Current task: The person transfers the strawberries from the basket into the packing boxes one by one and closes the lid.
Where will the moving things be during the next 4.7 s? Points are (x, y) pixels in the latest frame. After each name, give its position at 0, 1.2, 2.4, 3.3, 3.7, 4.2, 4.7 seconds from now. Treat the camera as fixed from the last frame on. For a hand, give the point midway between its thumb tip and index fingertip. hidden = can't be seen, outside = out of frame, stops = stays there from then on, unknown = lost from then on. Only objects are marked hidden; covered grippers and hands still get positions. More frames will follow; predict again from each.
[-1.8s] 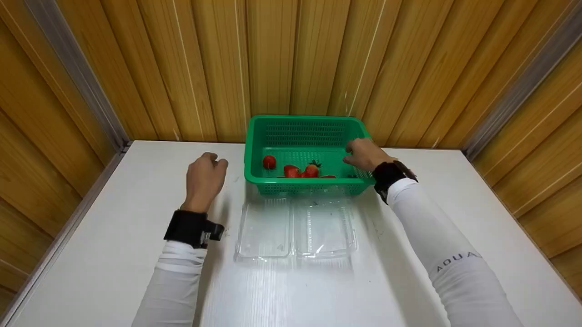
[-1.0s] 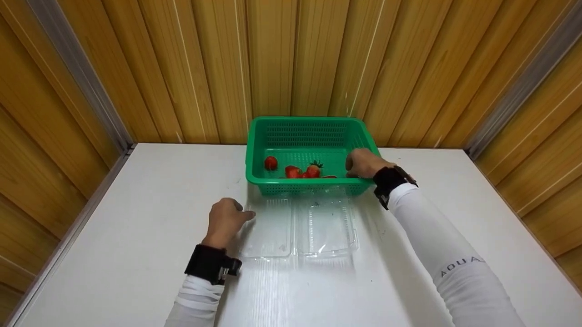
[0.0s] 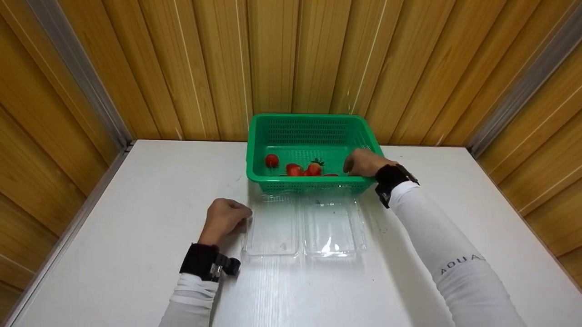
red strawberry with yellowish top: hidden hidden hidden (344, 162) (350, 160) (347, 173) (343, 185)
right hand: (350, 177) (347, 183) (347, 184) (350, 165) (355, 164) (353, 176) (349, 190)

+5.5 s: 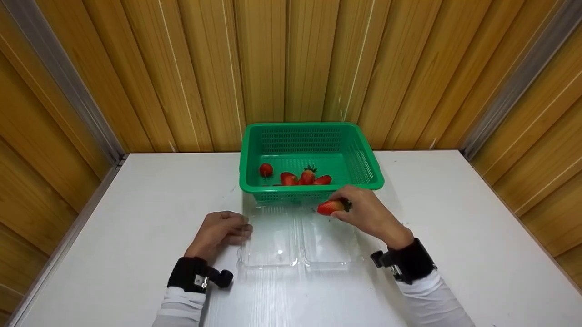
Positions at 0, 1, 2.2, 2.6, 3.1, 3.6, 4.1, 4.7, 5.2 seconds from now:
red strawberry with yellowish top: (331, 208) (322, 236) (321, 253) stops
right hand: (336, 212) (329, 240) (328, 254) (326, 255) (326, 251) (328, 240) (329, 215) (326, 183) (326, 176)

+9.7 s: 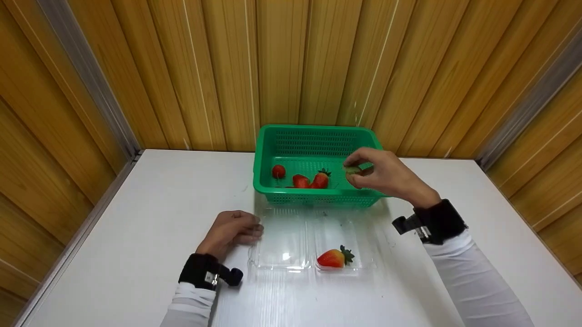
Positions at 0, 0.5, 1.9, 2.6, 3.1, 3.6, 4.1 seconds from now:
red strawberry with green leaves: (355, 176) (357, 200) (356, 252) (353, 258) stops
right hand: (353, 177) (354, 204) (352, 248) (348, 255) stops

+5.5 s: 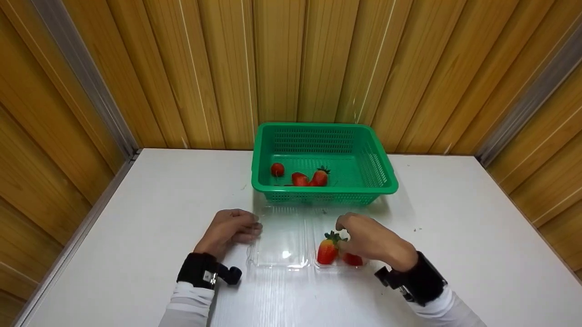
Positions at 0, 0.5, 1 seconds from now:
right hand: (345, 241) (335, 219) (322, 195)

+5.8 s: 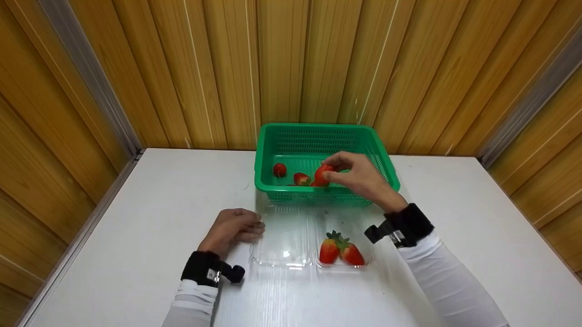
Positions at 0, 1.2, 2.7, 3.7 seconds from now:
plump red strawberry: (324, 175) (331, 209) (324, 230) (324, 233)
right hand: (328, 175) (335, 208) (325, 230) (324, 235)

